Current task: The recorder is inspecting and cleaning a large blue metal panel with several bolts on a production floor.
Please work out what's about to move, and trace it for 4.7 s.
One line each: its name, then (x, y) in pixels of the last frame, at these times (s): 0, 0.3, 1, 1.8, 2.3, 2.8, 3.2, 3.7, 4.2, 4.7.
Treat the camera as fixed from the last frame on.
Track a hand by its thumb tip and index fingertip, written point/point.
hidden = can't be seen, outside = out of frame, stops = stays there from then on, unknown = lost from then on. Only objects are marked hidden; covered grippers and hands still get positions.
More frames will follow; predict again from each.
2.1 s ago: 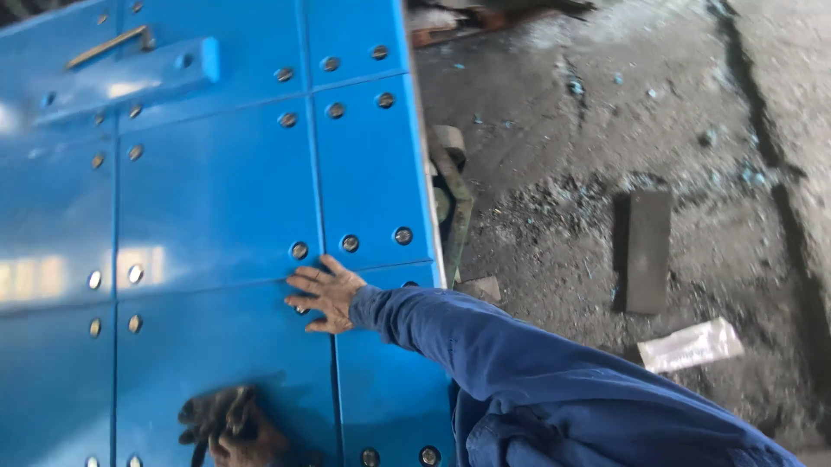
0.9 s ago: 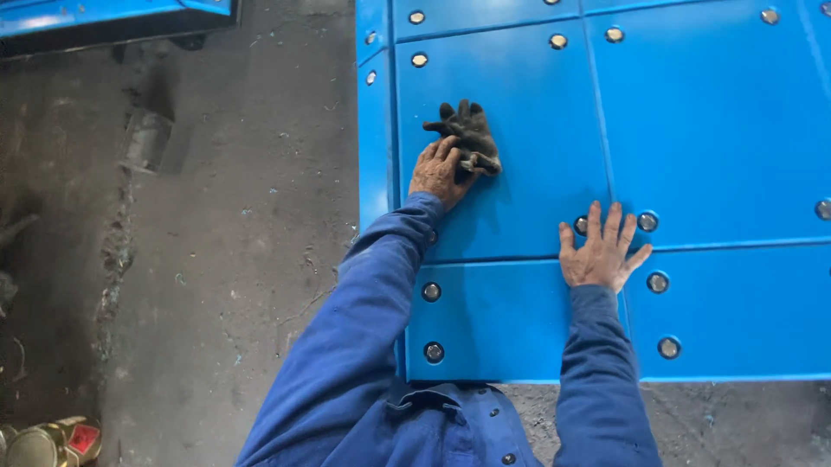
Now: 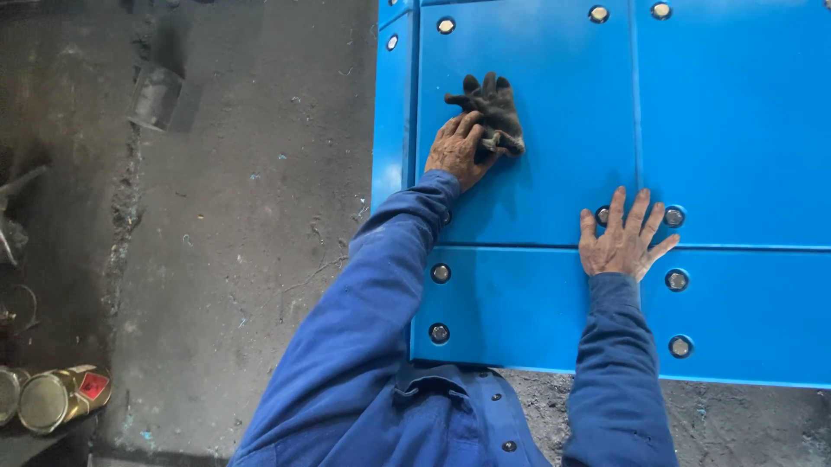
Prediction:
dark work glove: (492, 114) (490, 111) (484, 108) hidden hidden hidden hidden (453, 145) stops
right hand: (588, 211)/(623, 192) (592, 211)/(627, 195) (599, 212)/(632, 198) (608, 153)/(640, 135) unknown

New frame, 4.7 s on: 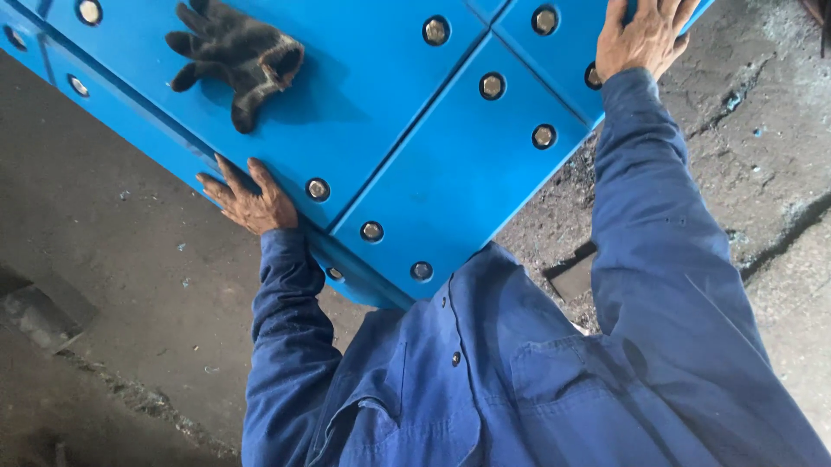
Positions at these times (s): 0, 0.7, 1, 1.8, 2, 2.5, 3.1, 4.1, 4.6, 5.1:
left hand: (255, 162)/(217, 158) (260, 158)/(224, 153) (261, 155)/(225, 151) (268, 145)/(232, 138) (273, 146)/(238, 138) (278, 144)/(244, 134) (284, 134)/(249, 124) (286, 131)/(253, 122) (295, 123)/(264, 110) (296, 126)/(266, 115)
right hand: outside (609, 15)/outside (611, 25)/outside (622, 35)/(660, 11) (624, 42)/(664, 19) (626, 56)/(665, 38) (639, 53)/(677, 36) (635, 56)/(680, 41) (640, 74)/(691, 62) (637, 69)/(690, 58)

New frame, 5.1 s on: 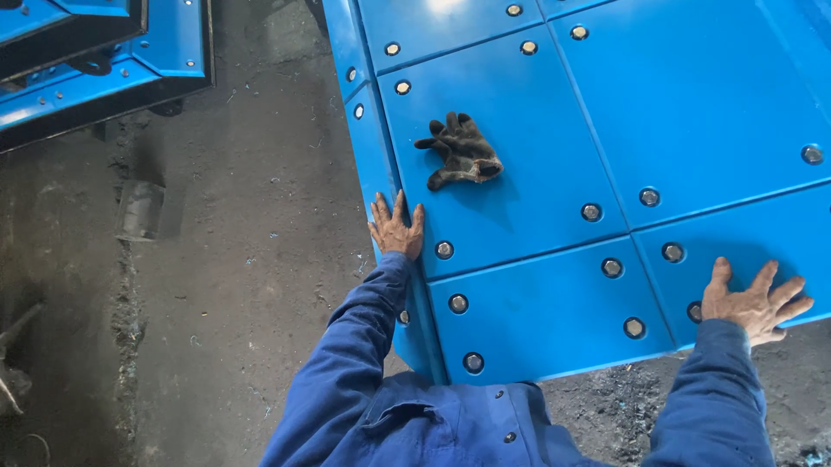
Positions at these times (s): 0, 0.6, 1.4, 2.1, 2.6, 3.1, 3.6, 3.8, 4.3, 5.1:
left hand: (423, 209)/(400, 192) (426, 205)/(403, 188) (430, 201)/(408, 184) (430, 200)/(408, 184) (432, 200)/(410, 183) (443, 206)/(420, 188) (454, 223)/(436, 201) (455, 224)/(438, 202) (456, 222)/(440, 200) (425, 206)/(406, 186)
right hand: (727, 262)/(778, 269) (730, 263)/(780, 271) (744, 258)/(795, 263) (746, 254)/(796, 258) (747, 256)/(799, 262) (641, 253)/(686, 249) (617, 298)/(660, 285) (606, 306)/(648, 277) (603, 305)/(650, 273) (574, 268)/(599, 237)

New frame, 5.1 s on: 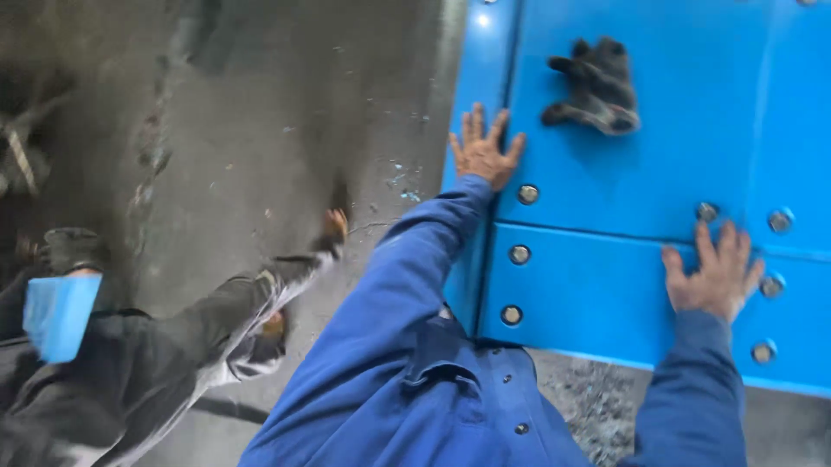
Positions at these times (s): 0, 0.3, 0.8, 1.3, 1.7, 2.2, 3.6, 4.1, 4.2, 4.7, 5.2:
left hand: (523, 140)/(503, 110) (473, 126)/(451, 102) (463, 115)/(442, 92) (463, 111)/(441, 88) (469, 108)/(459, 73) (541, 153)/(535, 117) (509, 208)/(507, 206) (532, 157)/(532, 139) (521, 141)/(518, 125) (487, 140)/(468, 142) (479, 156)/(463, 158)
right hand: (667, 253)/(705, 226) (638, 202)/(668, 171) (638, 183)/(665, 151) (640, 178)/(665, 146) (636, 166)/(662, 133) (591, 171)/(612, 145) (654, 119)/(678, 113) unknown

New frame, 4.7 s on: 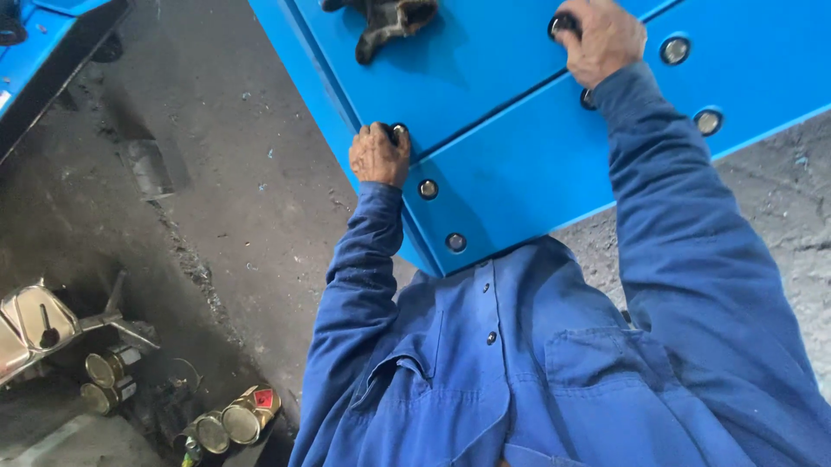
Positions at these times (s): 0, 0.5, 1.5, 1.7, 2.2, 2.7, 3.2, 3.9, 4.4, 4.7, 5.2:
left hand: (400, 130)/(384, 140) (402, 148)/(389, 156) (408, 148)/(397, 153) (412, 149)/(395, 157) (413, 153)/(399, 152) (415, 152)/(404, 160) (420, 158)/(405, 161) (419, 157)/(402, 168) (419, 164)/(405, 165) (421, 168)/(409, 163) (422, 169)/(407, 171)
right hand: (559, 27)/(562, 15) (554, 40)/(560, 36) (567, 44)/(585, 43) (573, 53)/(579, 46) (570, 56)/(575, 50) (572, 56)/(578, 53) (575, 62)/(579, 58) (575, 68)/(579, 61) (581, 82)/(581, 75) (578, 83)/(583, 76) (581, 87)/(583, 83)

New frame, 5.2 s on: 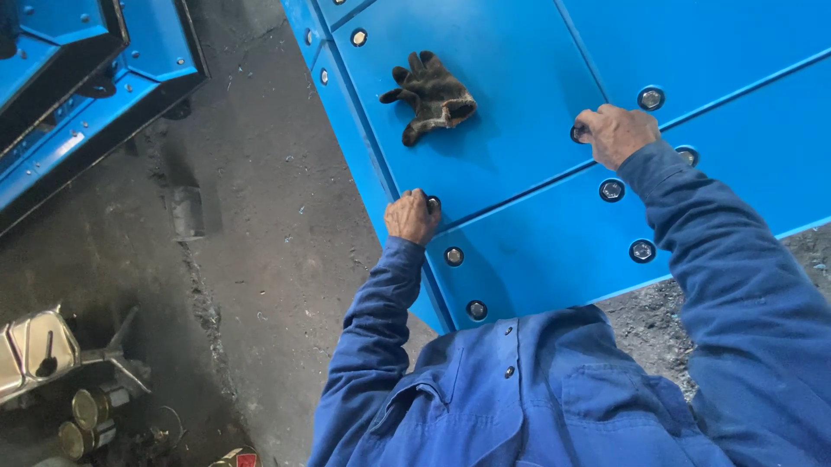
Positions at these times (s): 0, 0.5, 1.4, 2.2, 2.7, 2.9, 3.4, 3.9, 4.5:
left hand: (434, 206)/(421, 207) (433, 208)/(420, 209) (437, 209)/(425, 209) (439, 211)/(426, 214) (440, 213)/(425, 220) (438, 209)/(426, 216) (439, 205)/(426, 210) (441, 253)/(429, 239) (444, 248)/(426, 249)
right hand: (583, 133)/(586, 129) (578, 138)/(582, 133) (583, 139)/(585, 134) (586, 141)/(588, 139) (585, 142)/(587, 139) (584, 142)/(587, 138) (588, 139)/(592, 135) (589, 143)/(593, 142) (573, 149)/(588, 139)

